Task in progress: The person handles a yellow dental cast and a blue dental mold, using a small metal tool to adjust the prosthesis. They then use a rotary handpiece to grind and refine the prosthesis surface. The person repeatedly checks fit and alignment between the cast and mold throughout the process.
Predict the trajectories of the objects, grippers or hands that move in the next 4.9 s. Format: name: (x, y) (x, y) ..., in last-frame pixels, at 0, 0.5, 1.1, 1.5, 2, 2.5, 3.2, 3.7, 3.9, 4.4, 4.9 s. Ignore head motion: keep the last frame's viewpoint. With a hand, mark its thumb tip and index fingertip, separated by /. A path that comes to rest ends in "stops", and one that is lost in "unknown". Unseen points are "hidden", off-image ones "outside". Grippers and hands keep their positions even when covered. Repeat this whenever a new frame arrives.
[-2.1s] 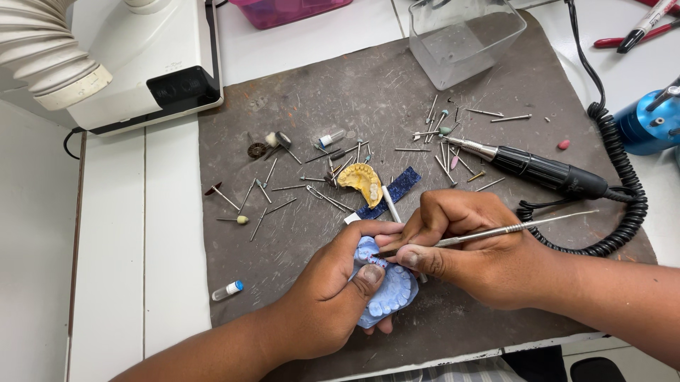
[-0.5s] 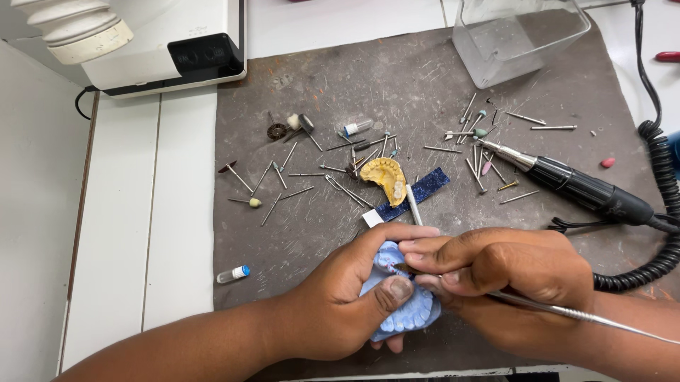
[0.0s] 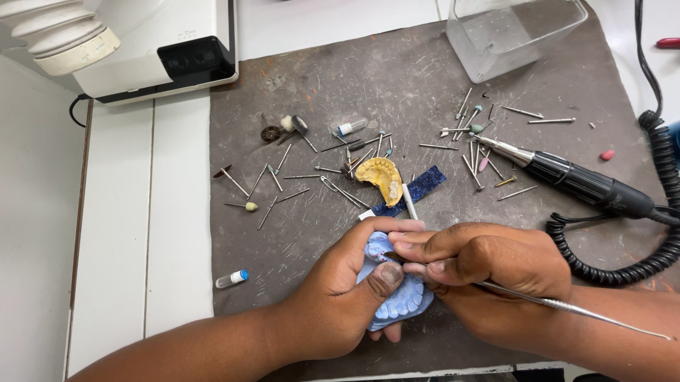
metal carving tool: (526, 297) (537, 287) (523, 312) (522, 316) (523, 304) (525, 313) (532, 310) (541, 300) (535, 310) (527, 315) (533, 319)
left hand: (397, 265)/(417, 230) (400, 274)/(420, 231) (399, 275)/(417, 238) (399, 274)/(415, 244) (401, 276)/(418, 240) (399, 273)/(414, 242) (399, 279)/(413, 241) (397, 290)/(415, 232) (393, 285)/(415, 237) (391, 279)/(407, 241) (388, 273)/(404, 238)
right hand: (414, 276)/(446, 273) (430, 284)/(461, 270) (427, 289)/(439, 278) (416, 294)/(440, 281) (422, 293)/(449, 277) (420, 288)/(427, 280) (424, 291)/(447, 276) (439, 301)/(473, 282) (441, 319)/(458, 293) (428, 299)/(446, 287) (433, 294)/(443, 290)

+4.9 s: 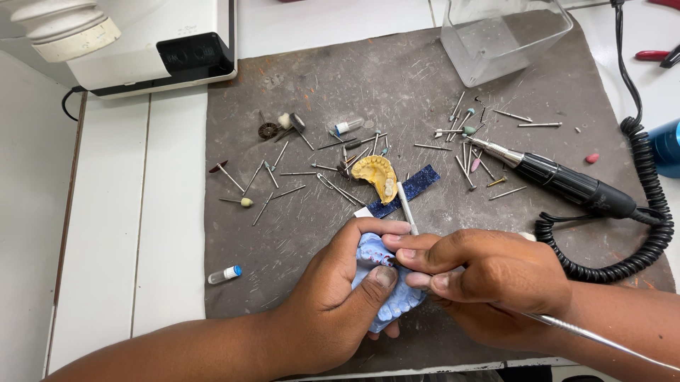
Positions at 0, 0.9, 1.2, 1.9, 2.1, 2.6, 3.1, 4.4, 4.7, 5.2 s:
metal carving tool: (533, 316) (536, 309) (543, 316) (538, 319) (540, 320) (543, 325) (543, 325) (540, 322) (549, 328) (550, 312)
right hand: (433, 292)/(444, 288) (427, 282)/(453, 274) (437, 287)/(417, 272) (443, 301)/(456, 294) (440, 293)/(458, 288) (452, 308)/(465, 296) (449, 302)/(461, 295) (447, 300)/(462, 292) (454, 305)/(463, 303) (454, 295)/(439, 278)

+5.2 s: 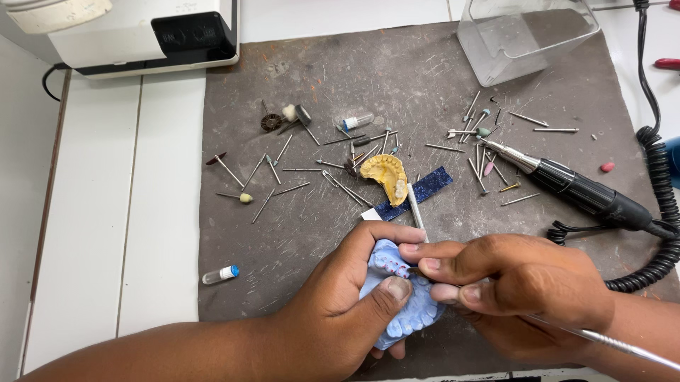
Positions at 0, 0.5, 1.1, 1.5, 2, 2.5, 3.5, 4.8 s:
blue dental mold: (401, 294) (400, 298) (399, 303) (399, 301) (404, 301) (398, 287) (339, 234) (429, 277)
metal carving tool: (555, 324) (558, 334) (558, 333) (556, 328) (560, 299) (544, 217) hidden hidden
left hand: (402, 284)/(416, 245) (405, 286)/(417, 248) (402, 292)/(426, 257) (403, 290)/(423, 249) (404, 298)/(418, 245) (379, 321)/(398, 215) (293, 243)/(324, 175) (399, 309)/(384, 232)
right hand: (456, 303)/(442, 286) (454, 307)/(470, 305) (439, 312)/(461, 303) (441, 313)/(471, 302) (444, 299)/(480, 286) (495, 230)/(500, 250) (409, 303)/(407, 215) (435, 340)/(427, 341)

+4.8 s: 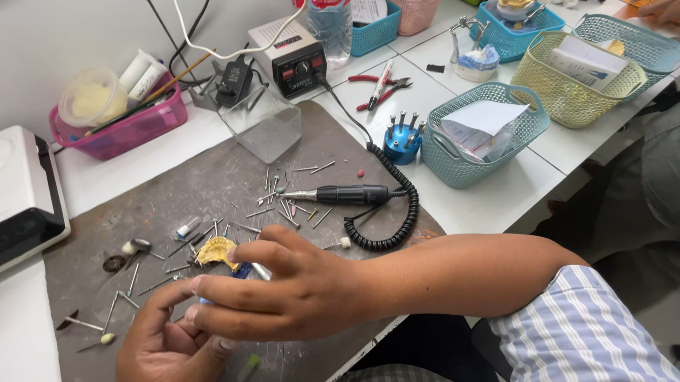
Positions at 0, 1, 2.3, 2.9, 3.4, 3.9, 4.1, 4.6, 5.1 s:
blue dental mold: (228, 286) (282, 267) (277, 270) stops
yellow dental cast: (217, 251) (217, 251) (217, 251) (220, 260) (185, 273) (222, 271) (208, 270) (221, 271) (245, 291)
blue and red articulating paper strip: (243, 271) (243, 271) (266, 249) (270, 206) (272, 208) (274, 214) (275, 212) (276, 224) (281, 258)
left hand: (233, 327)/(205, 279) (205, 314)/(198, 297) (213, 317)/(193, 299) (229, 294)/(201, 255) (201, 289)/(179, 254) (172, 282)/(211, 244) (155, 291)/(199, 247) (172, 295)/(211, 251) (221, 328)/(233, 272)
right hand: (234, 321)/(208, 316) (252, 297)/(273, 248) (270, 254)/(264, 240) (273, 219)/(272, 197) (271, 215)/(269, 195) (273, 219)/(268, 197) (273, 217)/(268, 194) (275, 231)/(266, 204) (278, 263)/(258, 245)

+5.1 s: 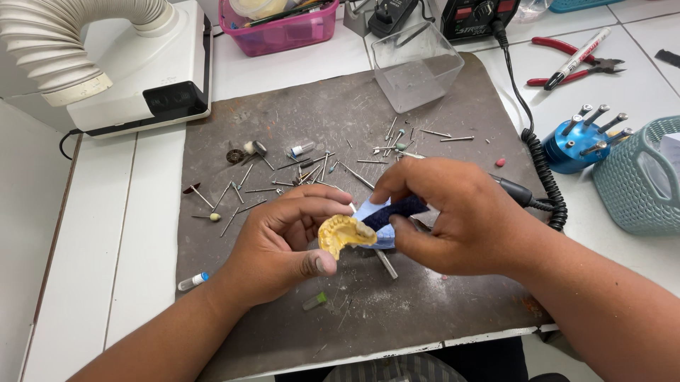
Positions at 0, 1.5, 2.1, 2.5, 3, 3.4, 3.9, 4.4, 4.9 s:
blue dental mold: (376, 223) (376, 223) (378, 226) (384, 217) (410, 163) (390, 166) (366, 199) (369, 200) (361, 211)
yellow dental cast: (344, 233) (353, 254) (303, 239) (290, 252) (292, 237) (311, 226) stops
blue and red articulating paper strip: (387, 214) (397, 236) (343, 226) (327, 250) (330, 233) (350, 222) (350, 227) (349, 228) (345, 245)
left hand: (328, 266)/(346, 213) (333, 291)/(360, 234) (279, 276)/(314, 213) (273, 289)/(304, 224) (273, 270)/(308, 211) (299, 266)/(323, 208) (316, 269)/(328, 211) (316, 277)/(332, 218) (322, 273)/(327, 208)
right hand: (395, 223)/(381, 197) (403, 256)/(377, 227) (388, 262)/(349, 202) (379, 257)/(346, 210) (421, 122)/(376, 159) (408, 168)/(355, 133) (372, 230)/(329, 169) (373, 227)/(328, 174) (361, 248)/(323, 180)

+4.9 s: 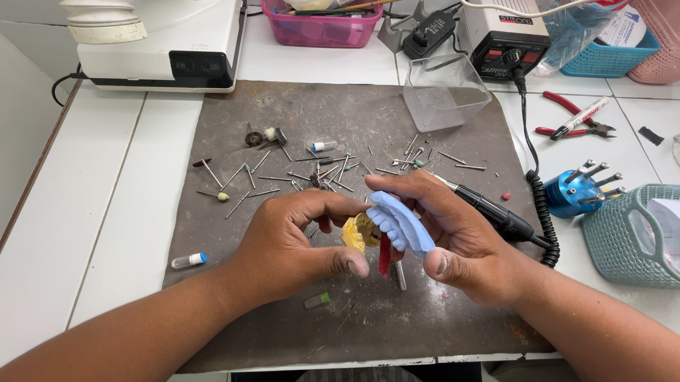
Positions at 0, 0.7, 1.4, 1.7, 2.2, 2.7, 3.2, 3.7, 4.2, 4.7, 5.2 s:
blue dental mold: (399, 223) (393, 224) (375, 229) (367, 219) (385, 217) (407, 204) (355, 233) (350, 247) (330, 221) (332, 227) (343, 237)
yellow dental cast: (359, 231) (356, 233) (349, 238) (344, 234) (364, 230) (399, 232) (371, 264) (373, 274) (357, 232) (356, 219) (369, 230)
blue and red articulating paper strip: (385, 253) (379, 254) (371, 257) (368, 259) (360, 248) (353, 239) (337, 285) (355, 299) (349, 260) (362, 247) (376, 260)
left hand: (362, 277)/(366, 213) (362, 279)/(363, 211) (364, 277)/(337, 226) (364, 270)/(327, 226) (364, 245)/(352, 223) (379, 322)/(361, 172) (370, 299)/(346, 218) (379, 320)/(351, 222) (369, 278)/(349, 182) (369, 273)/(347, 183) (344, 280)/(354, 197)
right hand: (438, 258)/(374, 185) (418, 263)/(373, 182) (392, 280)/(363, 185) (379, 256)/(362, 197) (377, 252)/(371, 197) (425, 240)/(405, 186) (403, 261)/(374, 196) (393, 289)/(371, 215) (370, 254)/(375, 195) (362, 263)/(365, 218) (368, 288)/(375, 229)

